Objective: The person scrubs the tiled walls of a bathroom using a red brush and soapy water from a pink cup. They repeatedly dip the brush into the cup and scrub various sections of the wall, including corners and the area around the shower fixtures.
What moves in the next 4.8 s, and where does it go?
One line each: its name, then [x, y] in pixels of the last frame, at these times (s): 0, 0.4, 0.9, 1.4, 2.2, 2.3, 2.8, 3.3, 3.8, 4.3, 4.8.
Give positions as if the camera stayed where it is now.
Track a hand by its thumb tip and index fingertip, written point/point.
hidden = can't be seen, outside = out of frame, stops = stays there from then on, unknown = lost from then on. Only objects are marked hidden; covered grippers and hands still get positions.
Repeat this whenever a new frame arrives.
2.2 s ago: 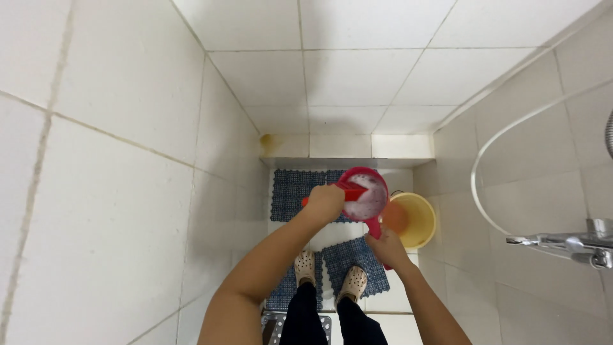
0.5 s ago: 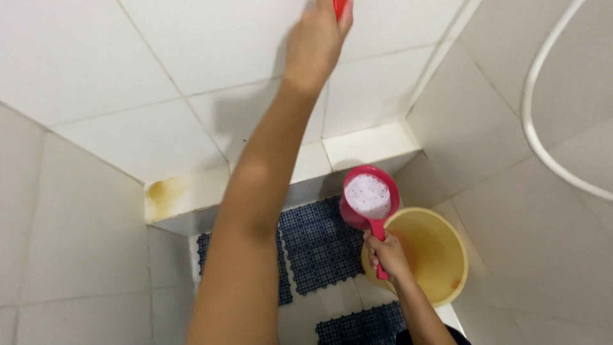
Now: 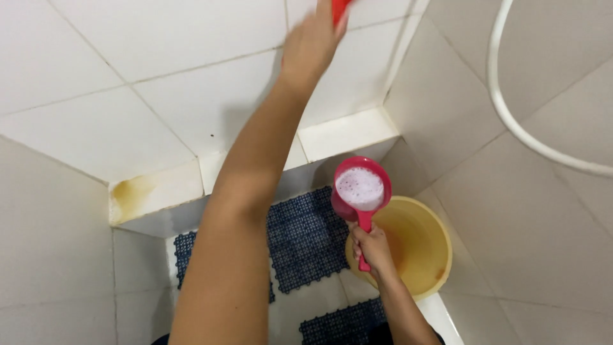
red scrub brush: [340, 8] [347, 100] [305, 172] [304, 189] [44, 258] outside [94, 221] outside [151, 217] [50, 256] [43, 268]
pink cup with handle: [361, 192] [366, 189] [395, 212] [330, 239] [265, 251] [263, 250] [218, 253] [29, 222] [225, 271] [223, 265] [216, 274]
left hand: [345, 18]/[328, 11] [336, 127]/[325, 125] [307, 194]/[309, 202] [300, 216]/[299, 218] [50, 287]/[45, 282] outside [74, 244]/[65, 246] outside [147, 247]/[144, 248] [73, 286]/[79, 275] [78, 259]/[58, 257]
right hand: [353, 231]/[354, 230] [355, 230]/[355, 230] [376, 256]/[376, 258] [323, 288]/[325, 288] [272, 293]/[279, 300] [273, 292]/[280, 299] [252, 296]/[265, 304] [123, 274]/[134, 286] [257, 298]/[268, 312] [239, 298]/[247, 305] [232, 306]/[239, 312]

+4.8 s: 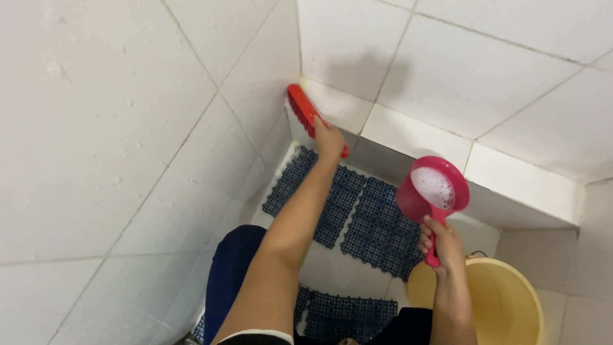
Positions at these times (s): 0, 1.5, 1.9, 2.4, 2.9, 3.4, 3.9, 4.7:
red scrub brush: [308, 114] [294, 131] [454, 177] [451, 186] [533, 190] [563, 210] [392, 159] [309, 136]
pink cup with handle: [434, 191] [463, 212] [507, 230] [587, 246] [612, 311] [605, 299] [528, 206] [370, 129]
left hand: [330, 124]/[315, 114] [302, 154]/[287, 133] [449, 199]/[438, 181] [441, 212]/[437, 200] [521, 206]/[516, 192] [554, 224]/[541, 224] [378, 177]/[375, 170] [321, 147]/[306, 130]
right hand: [426, 217]/[427, 224] [449, 237]/[449, 241] [479, 248]/[478, 256] [545, 260]/[543, 268] [590, 329]/[588, 336] [581, 325]/[581, 328] [498, 232]/[499, 238] [359, 157]/[360, 167]

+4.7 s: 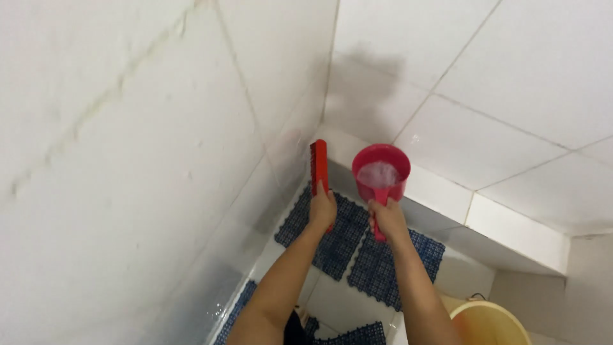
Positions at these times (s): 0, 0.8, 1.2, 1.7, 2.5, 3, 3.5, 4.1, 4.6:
red scrub brush: [320, 174] [386, 205] [455, 225] [543, 298] outside outside outside outside outside
pink cup with handle: [381, 174] [456, 213] [491, 253] [575, 312] outside outside outside outside outside
left hand: [330, 185]/[317, 169] [384, 229]/[375, 217] [421, 258]/[425, 219] [512, 281]/[504, 266] outside [559, 164]/[588, 141] outside outside outside
right hand: [370, 201]/[372, 210] [441, 248]/[443, 260] [469, 296]/[470, 303] outside outside outside outside outside outside

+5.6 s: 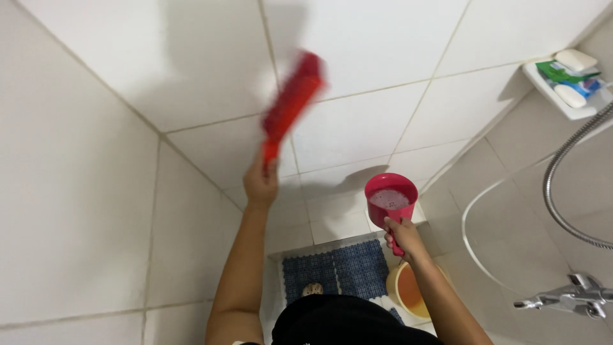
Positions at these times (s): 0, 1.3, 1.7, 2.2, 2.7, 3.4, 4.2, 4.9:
red scrub brush: [289, 103] [198, 42] [254, 34] [217, 161] [267, 143] [328, 88] [413, 55] [427, 146]
pink cup with handle: [391, 199] [351, 196] [341, 194] [327, 219] [325, 229] [370, 221] [441, 222] [454, 213]
left hand: [274, 160]/[262, 140] [213, 61]/[211, 66] [248, 70]/[251, 81] [238, 174]/[249, 184] [260, 171]/[264, 177] [306, 130]/[301, 127] [402, 97]/[389, 92] [409, 168]/[401, 153]
right hand: [387, 217]/[388, 224] [357, 217]/[360, 222] [349, 213]/[352, 221] [332, 240]/[335, 245] [331, 249]/[334, 253] [372, 247]/[370, 251] [439, 244]/[437, 254] [458, 235]/[447, 239]

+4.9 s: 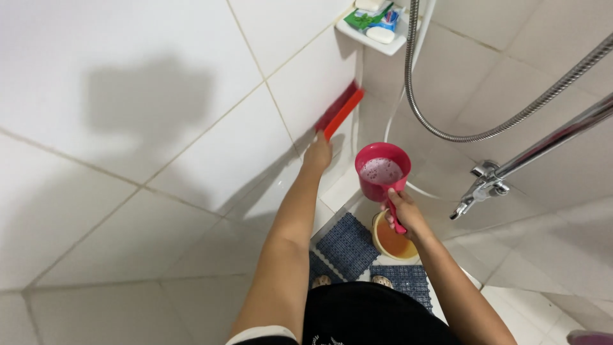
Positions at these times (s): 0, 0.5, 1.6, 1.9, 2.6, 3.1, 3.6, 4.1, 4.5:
red scrub brush: [338, 114] [328, 166] [328, 164] [352, 97] [300, 188] [268, 254] [218, 298] [226, 312] [310, 240]
pink cup with handle: [382, 171] [388, 181] [379, 182] [381, 189] [367, 207] [336, 230] [300, 252] [298, 244] [329, 225]
left hand: [331, 143]/[319, 130] [315, 188]/[313, 184] [322, 187]/[318, 186] [346, 145]/[341, 140] [299, 209]/[295, 210] [270, 270]/[272, 273] [234, 309]/[240, 308] [248, 322]/[245, 323] [311, 263]/[309, 261]
right hand: [392, 189]/[386, 196] [392, 207]/[390, 211] [384, 199]/[382, 210] [387, 207]/[385, 218] [374, 224]/[373, 232] [343, 254]/[344, 253] [309, 279]/[313, 279] [302, 273]/[307, 270] [328, 254]/[333, 250]

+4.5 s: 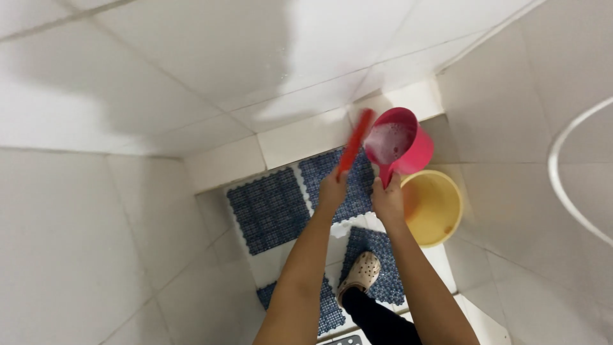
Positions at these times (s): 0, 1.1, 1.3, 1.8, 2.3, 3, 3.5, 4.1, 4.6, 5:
red scrub brush: [353, 146] [577, 178] outside outside outside hidden outside outside outside outside
pink cup with handle: [397, 142] [562, 237] outside outside outside outside outside hidden hidden outside
left hand: [343, 173]/[339, 169] [513, 208]/[491, 193] outside/[575, 249] outside outside outside outside outside outside outside
right hand: [376, 178]/[383, 174] [551, 290]/[532, 281] [602, 324]/[580, 303] outside outside outside outside unknown

